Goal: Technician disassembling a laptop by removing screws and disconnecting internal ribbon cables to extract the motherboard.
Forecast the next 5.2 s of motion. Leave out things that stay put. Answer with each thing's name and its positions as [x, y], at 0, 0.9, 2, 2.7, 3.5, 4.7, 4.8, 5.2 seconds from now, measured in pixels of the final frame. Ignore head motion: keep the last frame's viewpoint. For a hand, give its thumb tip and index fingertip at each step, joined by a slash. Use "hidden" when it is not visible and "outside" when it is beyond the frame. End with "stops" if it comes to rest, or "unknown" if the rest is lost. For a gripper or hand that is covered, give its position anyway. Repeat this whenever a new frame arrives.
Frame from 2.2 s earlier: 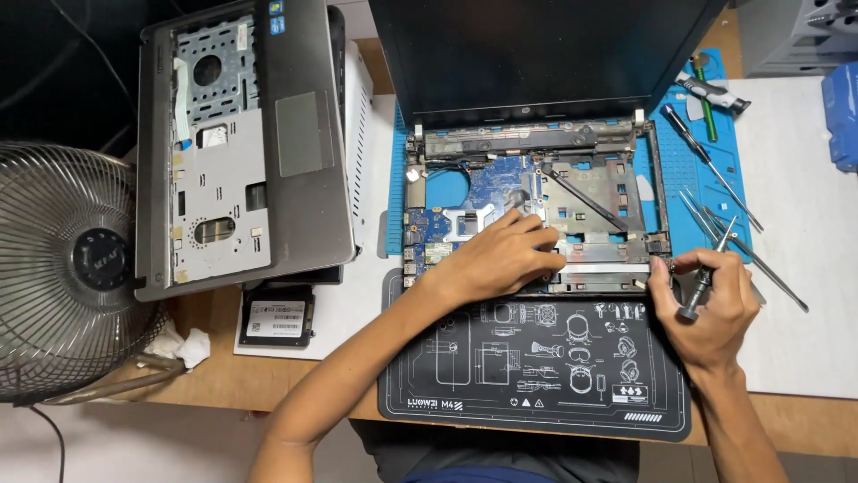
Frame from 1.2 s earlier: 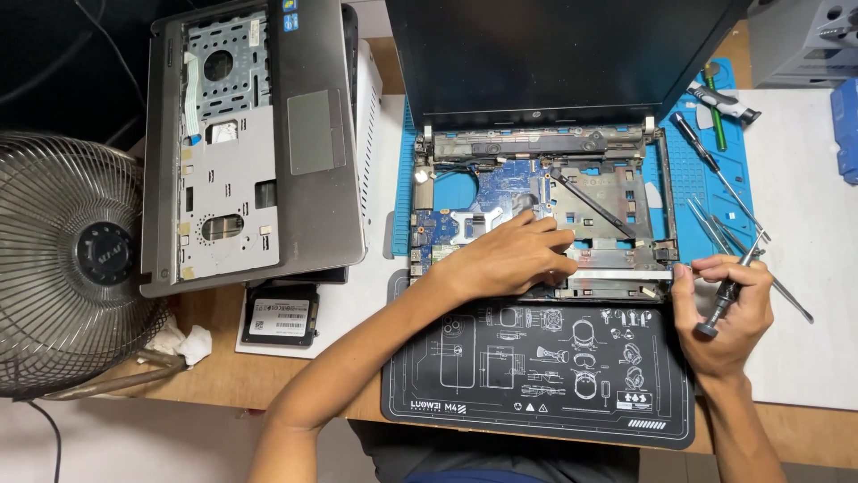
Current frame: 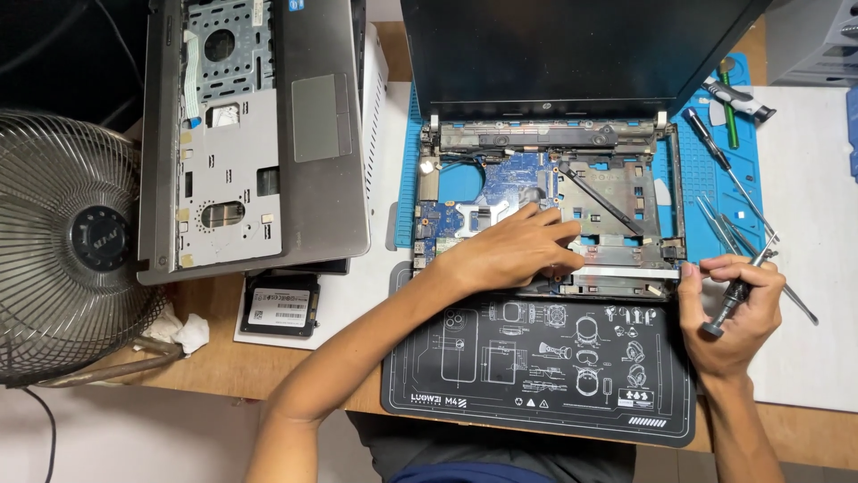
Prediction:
black and silver precision screwdriver: [735, 293] [735, 290] [757, 310] [756, 317] [513, 209] [462, 159] [501, 156] [553, 222]
USB board with white ribbon cable: [638, 272] [642, 272] [658, 278] [660, 286] [445, 231] [235, 156] [226, 168] [219, 199]
left hand: [543, 255]/[556, 277] [538, 252]/[586, 269] [606, 286]/[611, 250] [640, 280]/[644, 263] [467, 283]/[415, 219] [259, 147]/[202, 143] [266, 159]/[215, 153] outside
right hand: [694, 265]/[724, 275] [693, 265]/[723, 275] [715, 273]/[747, 291] [709, 279]/[748, 299] [454, 210]/[488, 205] [411, 160]/[419, 163] [457, 143]/[459, 144] [525, 201]/[538, 191]

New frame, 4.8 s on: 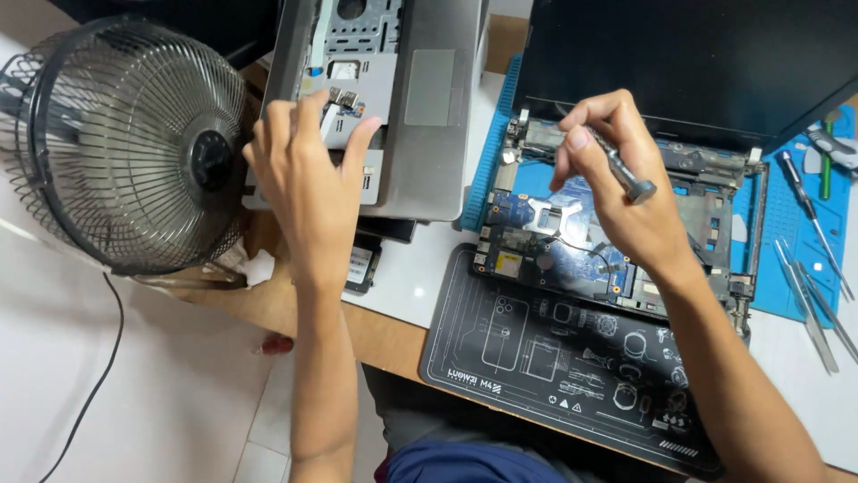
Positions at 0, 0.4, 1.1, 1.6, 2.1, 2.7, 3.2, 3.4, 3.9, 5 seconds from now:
black and silver precision screwdriver: [610, 156] [625, 236] [619, 282] [635, 283] [632, 275] [638, 281] [747, 195] [702, 198] [687, 193] [703, 211]
USB board with white ribbon cable: [330, 123] [318, 152] stops
left hand: [379, 120]/[334, 106] outside [589, 258]/[589, 261] [526, 180]/[517, 190] [517, 184]/[520, 188] [515, 188]/[522, 189] [516, 187]/[524, 190] [513, 185]/[521, 187] [512, 185]/[519, 187] [536, 226]/[519, 219]
right hand: [571, 136]/[568, 139] [602, 210]/[616, 203] [598, 261]/[612, 242] [605, 256]/[615, 244] [596, 250]/[605, 236] [609, 249]/[616, 247] [718, 196]/[752, 175] [697, 217]/[712, 198] [663, 215]/[670, 206] [593, 241]/[590, 238]

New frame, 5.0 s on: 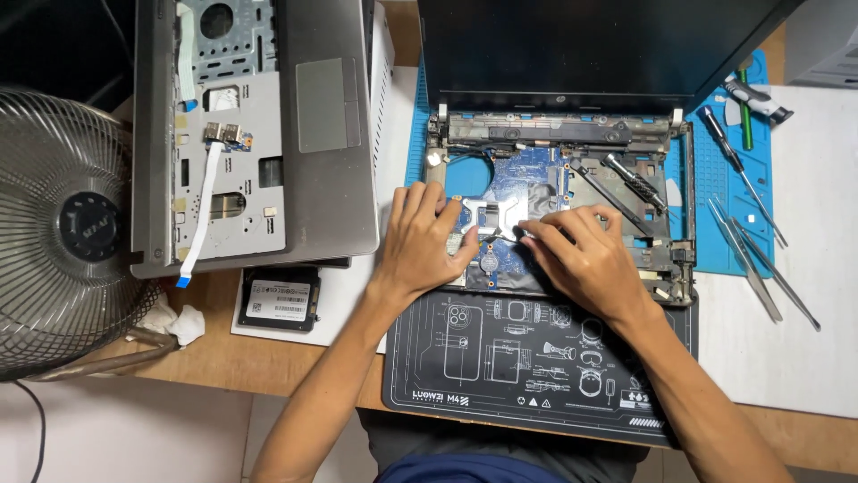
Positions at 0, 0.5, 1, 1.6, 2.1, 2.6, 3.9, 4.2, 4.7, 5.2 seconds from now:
black and silver precision screwdriver: [633, 182] [633, 182] [633, 182] [633, 182] [633, 182] [633, 182] [633, 182] [626, 174] [651, 192] [616, 200]
black plastic spudger: [613, 200] [613, 200] [613, 200] [613, 200] [613, 200] [613, 200] [613, 200] [613, 200] [613, 200] [593, 185]
wireless card with antenna wires: hidden hidden [483, 255] [625, 140] [723, 141] [686, 136] [644, 152] stops
left hand: [470, 226]/[453, 221] [488, 227]/[457, 236] [471, 240]/[448, 240] [472, 224]/[454, 231] [473, 218]/[456, 228] stops
right hand: [530, 233]/[527, 230] [516, 247]/[516, 234] [539, 241]/[537, 244] [707, 170]/[697, 167] [799, 162]/[783, 150] [753, 165]/[749, 159] [660, 180]/[663, 168] [626, 193]/[631, 164] [653, 201]/[653, 186] [609, 207]/[613, 186]

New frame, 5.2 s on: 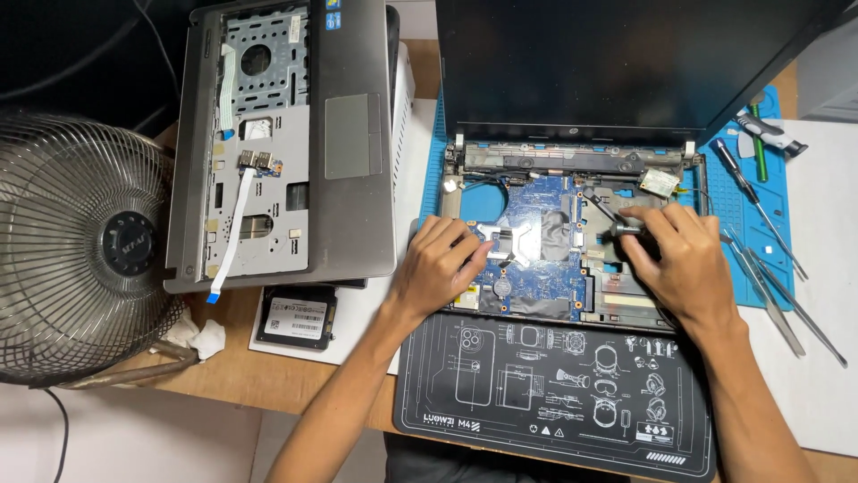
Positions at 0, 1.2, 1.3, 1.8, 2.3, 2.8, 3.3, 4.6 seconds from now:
black and silver precision screwdriver: [633, 229] [676, 250] [661, 249] [586, 276] [599, 342] [571, 338] [580, 333] [579, 326]
black plastic spudger: [610, 215] hidden hidden [570, 264] [549, 283] [546, 291] [552, 294] [410, 262]
left hand: [490, 245]/[478, 251] [493, 244]/[476, 253] [491, 244]/[476, 252] [487, 244]/[476, 251] [521, 285]/[532, 258] [526, 289]/[539, 267] [518, 278]/[530, 263] [396, 289]/[398, 278]
right hand: [626, 236]/[630, 215] [683, 237]/[680, 231] [681, 237]/[664, 230] [600, 266]/[585, 254] [574, 312]/[567, 309] [568, 320]/[565, 313] [579, 316]/[577, 305] [569, 304]/[571, 301]

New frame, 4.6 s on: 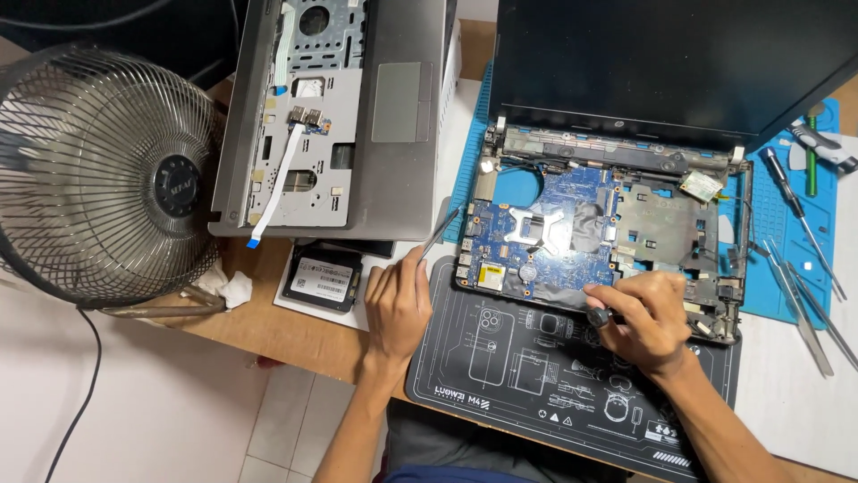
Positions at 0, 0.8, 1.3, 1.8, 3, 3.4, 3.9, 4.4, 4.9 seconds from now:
black and silver precision screwdriver: [599, 317] [522, 303] [416, 327] hidden [418, 273] stops
black plastic spudger: [437, 236] [420, 252] [418, 250] [413, 257] [421, 238] stops
bunch of metal tweezers and pry tools: [804, 305] [804, 305] [804, 305] [804, 305] [804, 305] [804, 305] [813, 298] outside outside
left hand: [421, 261]/[424, 251] [419, 263]/[414, 257] [400, 258]/[402, 255] [384, 257]/[398, 258] [504, 338]/[517, 334] [590, 387]/[599, 388] stops
right hand: [591, 295]/[593, 292] [543, 307]/[527, 296] [433, 306]/[419, 308] [430, 296]/[417, 292] [606, 303]/[602, 288] [800, 325]/[837, 301] [814, 319]/[821, 311] outside outside

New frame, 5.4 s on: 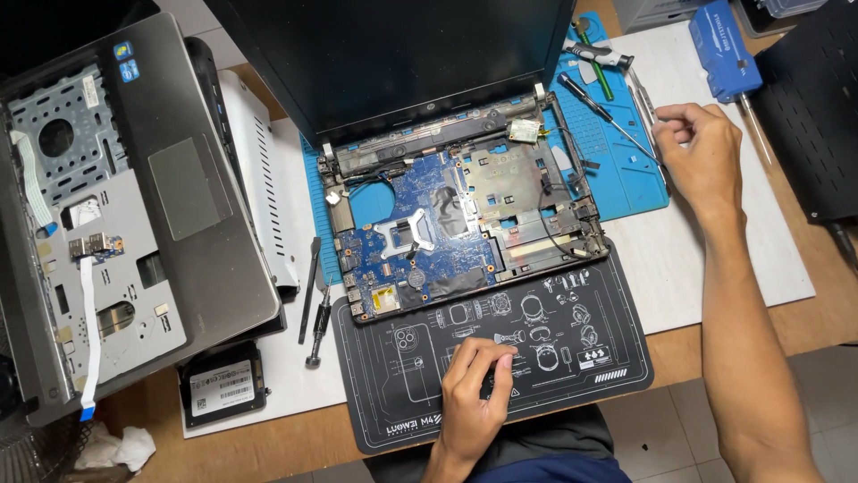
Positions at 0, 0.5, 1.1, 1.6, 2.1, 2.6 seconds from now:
bunch of metal tweezers and pry tools: [648, 118] [639, 103] [637, 104] [640, 104] [651, 115] [651, 115]
right hand: [666, 126]/[658, 112] [642, 120]/[650, 101] [645, 120]/[657, 102] [645, 121]/[655, 101] [654, 132]/[662, 100] [649, 135]/[666, 112]

